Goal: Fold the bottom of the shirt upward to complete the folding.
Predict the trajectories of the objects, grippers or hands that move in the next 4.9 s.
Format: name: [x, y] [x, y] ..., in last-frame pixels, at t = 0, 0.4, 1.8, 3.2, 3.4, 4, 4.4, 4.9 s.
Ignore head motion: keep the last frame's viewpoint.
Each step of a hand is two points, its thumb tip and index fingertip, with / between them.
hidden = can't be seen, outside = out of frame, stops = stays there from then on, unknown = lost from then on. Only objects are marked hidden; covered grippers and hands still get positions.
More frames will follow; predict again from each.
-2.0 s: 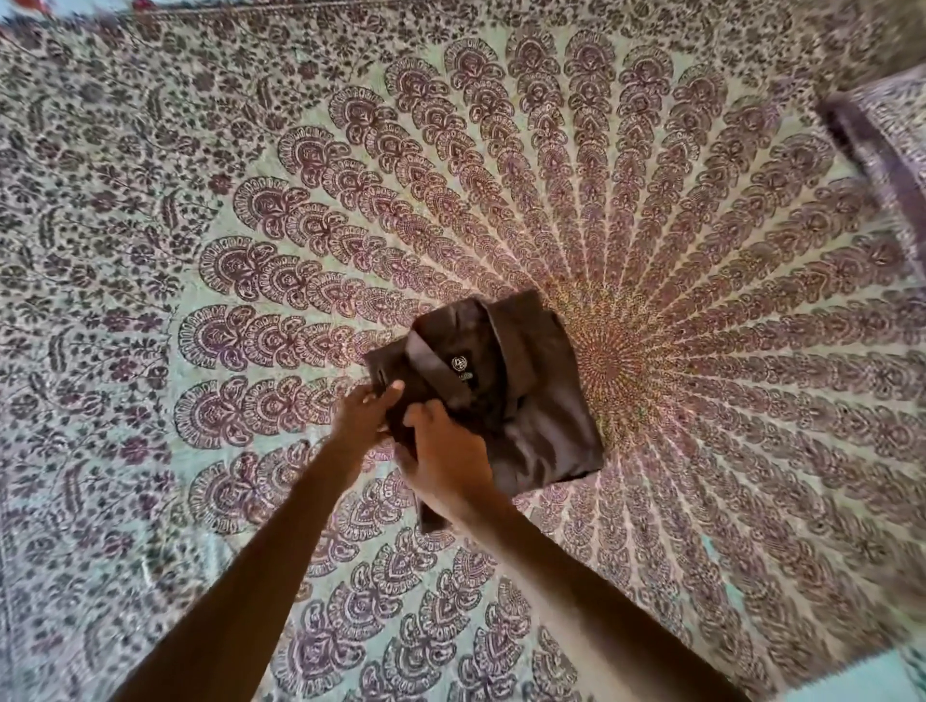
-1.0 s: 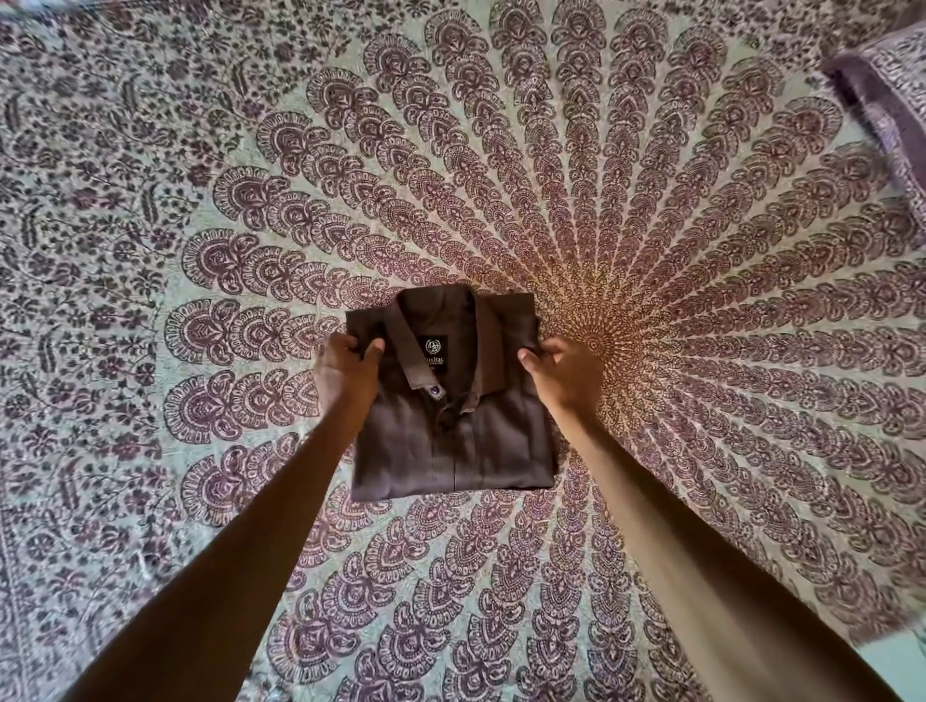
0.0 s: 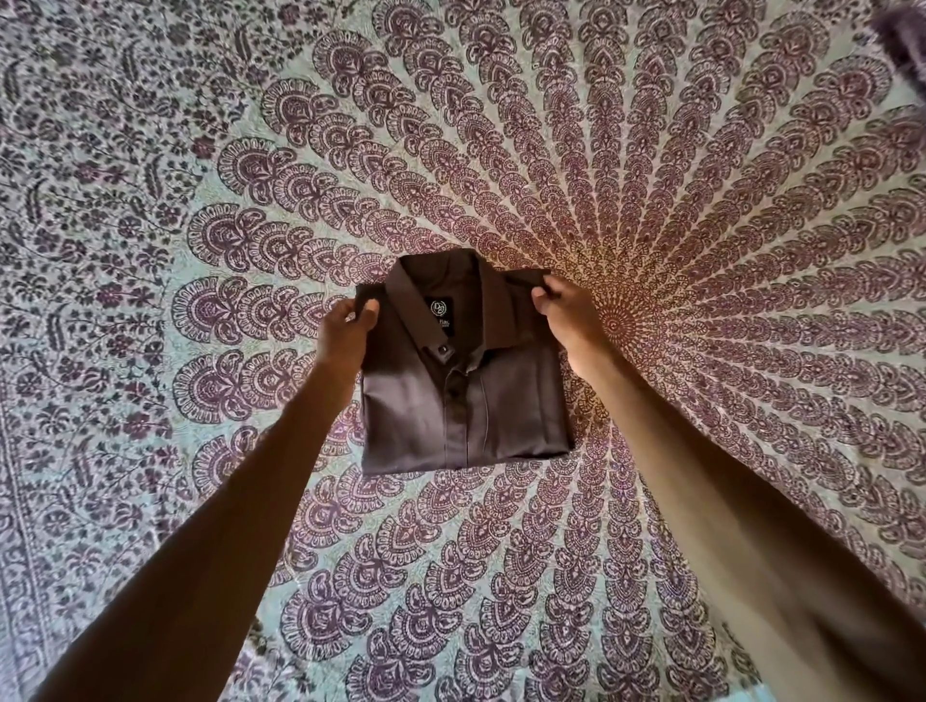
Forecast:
left hand: [375, 304]/[375, 309] [360, 351]/[372, 379] [359, 326]/[376, 352] [360, 339]/[369, 363] [364, 342]/[363, 354] [367, 397]/[363, 402] [358, 434]/[370, 433] [374, 437]/[371, 431]
right hand: [535, 293]/[528, 281] [561, 325]/[555, 344] [526, 277]/[524, 295] [549, 341]/[553, 364] [557, 342]/[561, 368] [564, 395]/[565, 392] [575, 430]/[573, 417] [563, 422]/[562, 422]

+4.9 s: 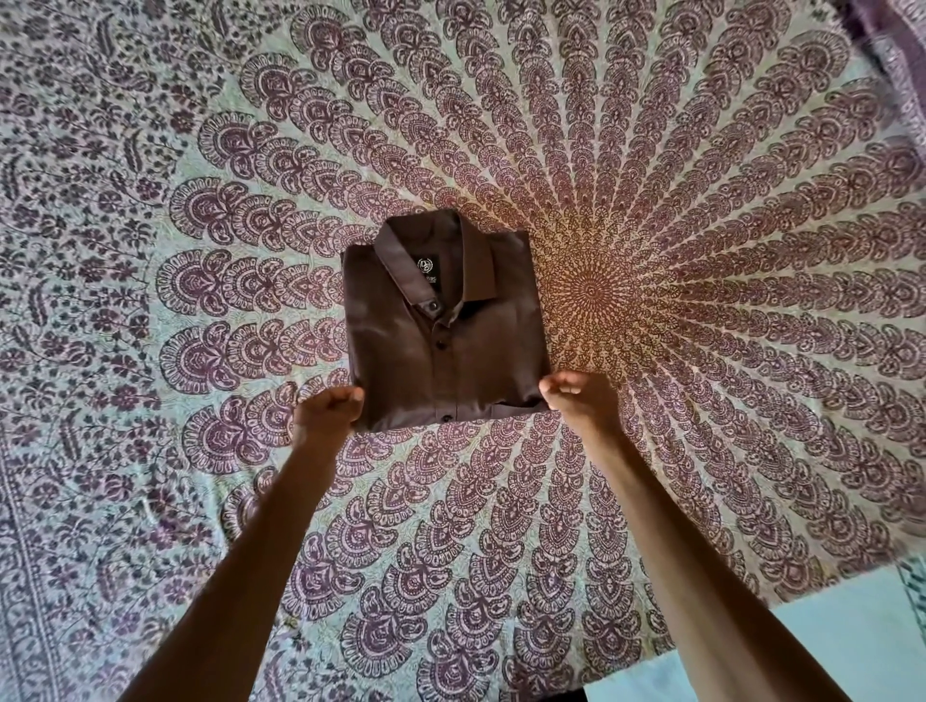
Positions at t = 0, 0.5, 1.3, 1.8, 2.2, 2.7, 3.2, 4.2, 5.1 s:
left hand: [362, 401]/[360, 397] [355, 389]/[350, 390] [362, 394]/[359, 388] [364, 399]/[374, 399] [364, 403]/[361, 404] [366, 394]/[364, 386] [352, 401]/[365, 391] [351, 350]/[351, 370] [334, 318]/[340, 333]
right hand: [545, 381]/[544, 382] [551, 376]/[553, 374] [542, 364]/[549, 373] [542, 362]/[548, 370] [550, 358]/[553, 369] [545, 359]/[552, 370] [555, 357]/[559, 364] [539, 319]/[541, 324] [536, 286]/[538, 303]

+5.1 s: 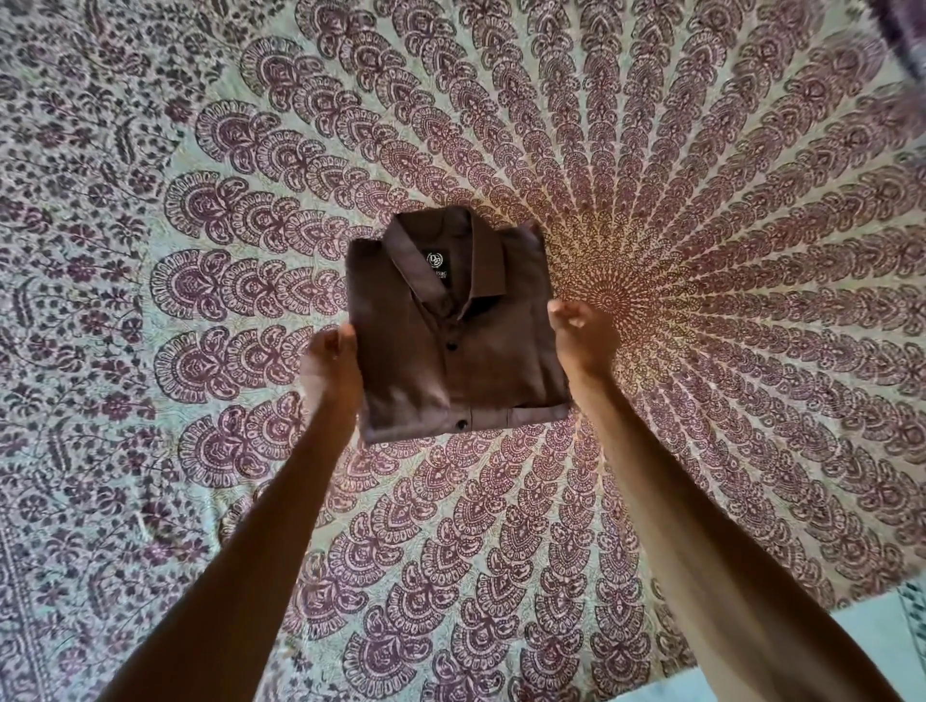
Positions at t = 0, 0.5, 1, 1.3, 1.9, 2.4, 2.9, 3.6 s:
folded brown collared shirt: [454, 327] [456, 329] [459, 327] [441, 387] outside outside outside outside
left hand: [340, 326]/[345, 341] [355, 260]/[342, 271] [373, 287]/[366, 305] [340, 344]/[339, 348] outside outside outside outside
right hand: [553, 296]/[553, 313] [539, 241]/[544, 258] [529, 284]/[533, 319] [533, 345]/[532, 376] outside outside outside/[116, 670] outside

